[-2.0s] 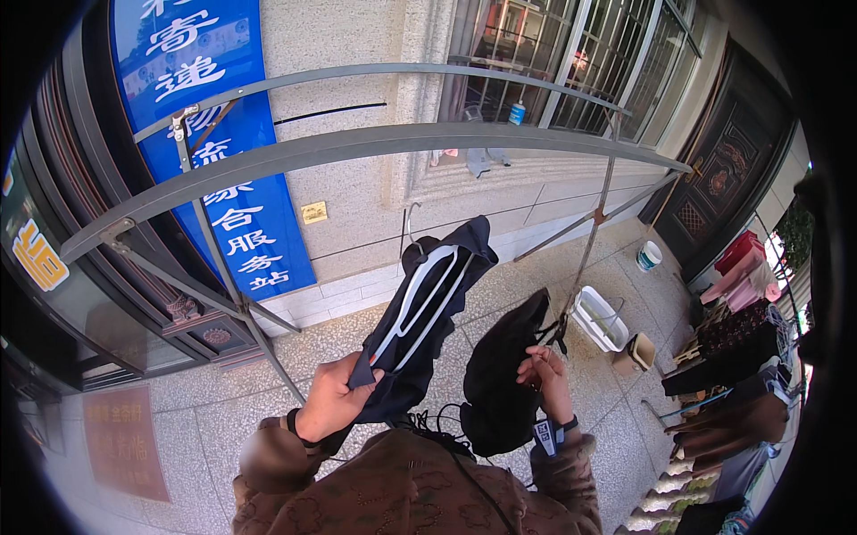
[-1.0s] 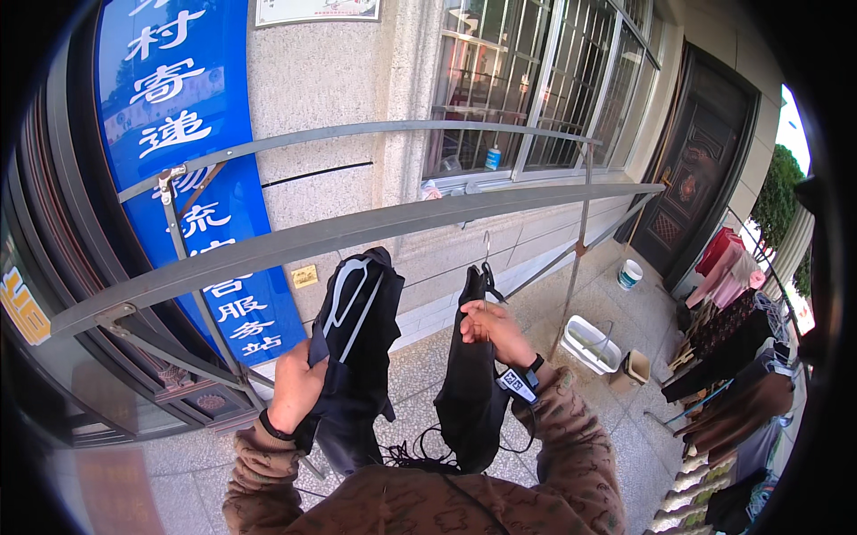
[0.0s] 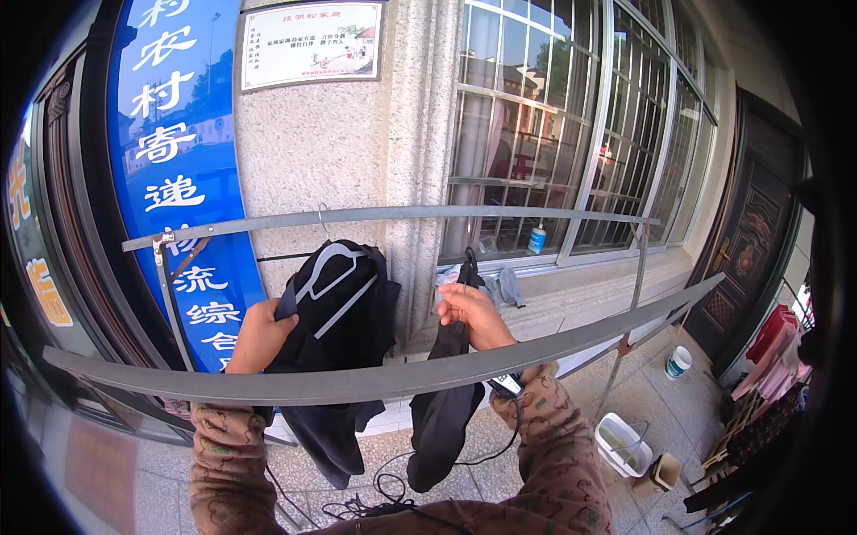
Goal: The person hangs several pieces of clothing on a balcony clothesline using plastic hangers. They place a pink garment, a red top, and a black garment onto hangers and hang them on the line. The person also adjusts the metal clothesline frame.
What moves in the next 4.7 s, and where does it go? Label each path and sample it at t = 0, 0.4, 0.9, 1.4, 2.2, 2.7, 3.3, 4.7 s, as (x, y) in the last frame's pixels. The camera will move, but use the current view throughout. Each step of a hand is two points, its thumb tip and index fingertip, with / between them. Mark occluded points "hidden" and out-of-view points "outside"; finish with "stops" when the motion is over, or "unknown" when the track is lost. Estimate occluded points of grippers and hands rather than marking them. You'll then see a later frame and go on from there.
navy garment on pale hanger: (335, 341) (319, 328) (316, 332) (314, 309) (298, 307) hidden hidden hidden
black garment on black hanger: (449, 388) (423, 350) (420, 338) (412, 333) (384, 350) (402, 328) stops
left hand: (294, 317)/(287, 311) (289, 284)/(285, 282) (289, 299)/(282, 285) (374, 374)/(358, 335) (340, 289)/(338, 274) (448, 347)/(441, 333) (560, 468)/(561, 462) outside
right hand: (449, 293)/(440, 292) (409, 252)/(404, 254) (426, 271)/(419, 274) (479, 469)/(475, 471) outside outside unknown

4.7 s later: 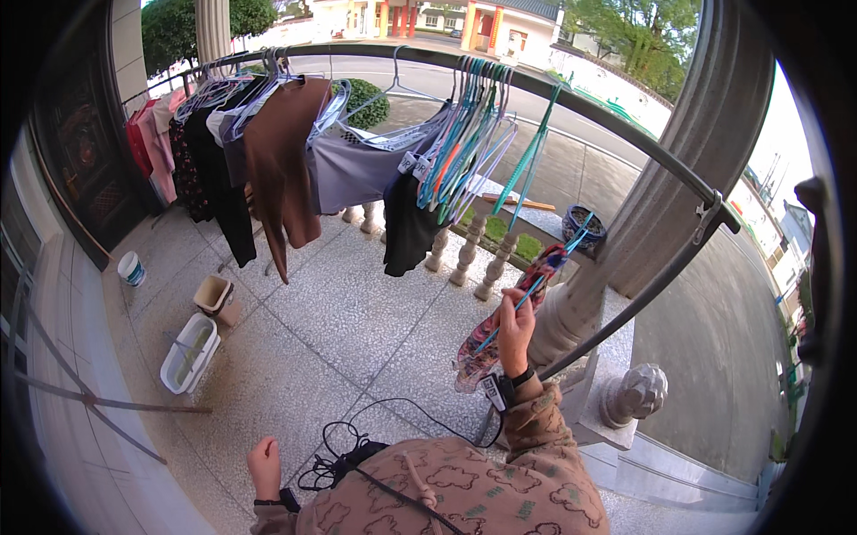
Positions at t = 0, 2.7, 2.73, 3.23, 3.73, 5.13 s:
black underwear on pale hanger: (408, 221) (408, 221) (408, 221) (408, 221) (408, 221) (426, 213)
right hand: (507, 296)/(502, 292) (295, 515)/(296, 514) (295, 515)/(296, 514) (276, 472)/(276, 472) (371, 318)/(367, 314) (451, 165)/(459, 156)

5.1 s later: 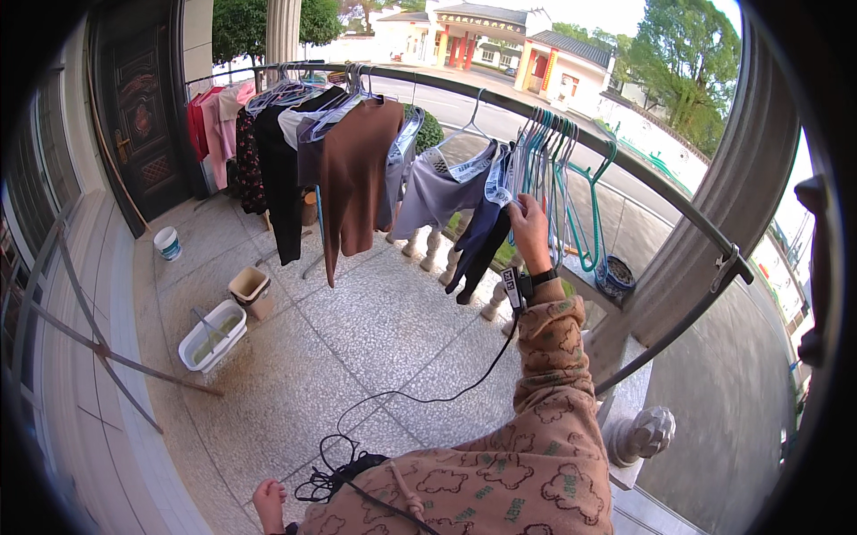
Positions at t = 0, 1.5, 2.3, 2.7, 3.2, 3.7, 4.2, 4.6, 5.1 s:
gray and navy underwear on hangers: (442, 190) (475, 167) (457, 171) (441, 194) (275, 440) (211, 526) (201, 534) outside (136, 527)
black underwear on pale hanger: (485, 241) (424, 226) (440, 215) (426, 266) (302, 420) (230, 517) (211, 512) (134, 477) (100, 464)
left hand: (272, 483)/(275, 480) (295, 495)/(298, 496) (299, 500)/(300, 498) (292, 486)/(296, 489) (232, 442)/(234, 437) (182, 513)/(190, 509) (166, 532)/(172, 529) outside unknown
right hand: (513, 202)/(520, 195) (446, 142)/(443, 139) (457, 126)/(451, 125) (416, 197)/(407, 189) (256, 412)/(249, 414) (206, 531)/(213, 534) (197, 511)/(198, 513) (127, 469)/(132, 477) (69, 454)/(74, 462)

